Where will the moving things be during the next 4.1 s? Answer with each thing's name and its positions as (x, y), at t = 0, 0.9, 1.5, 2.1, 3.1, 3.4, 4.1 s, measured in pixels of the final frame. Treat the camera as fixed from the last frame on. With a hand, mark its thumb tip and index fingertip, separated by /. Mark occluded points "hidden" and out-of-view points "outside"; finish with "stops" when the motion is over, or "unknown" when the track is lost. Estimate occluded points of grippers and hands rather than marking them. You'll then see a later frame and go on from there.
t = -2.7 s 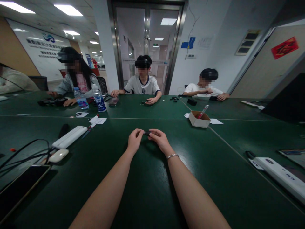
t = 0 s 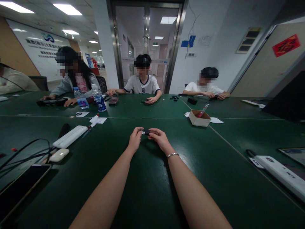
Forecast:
left hand: (142, 131)/(143, 130) (141, 131)/(143, 130) (142, 132)/(144, 129) (143, 130)/(144, 135) (151, 122)/(156, 127) unknown

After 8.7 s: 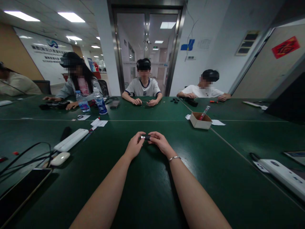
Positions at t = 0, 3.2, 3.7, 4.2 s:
left hand: (144, 138)/(145, 135) (148, 137)/(149, 135) (148, 137)/(149, 135) (147, 132)/(148, 130)

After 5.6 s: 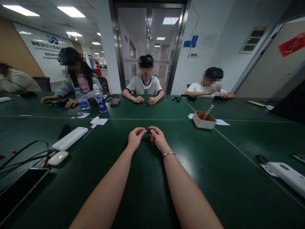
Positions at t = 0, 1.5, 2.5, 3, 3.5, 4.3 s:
left hand: (146, 131)/(145, 129) (145, 129)/(144, 135) (142, 128)/(142, 137) (141, 128)/(142, 137) (144, 129)/(143, 136) (146, 134)/(145, 130)

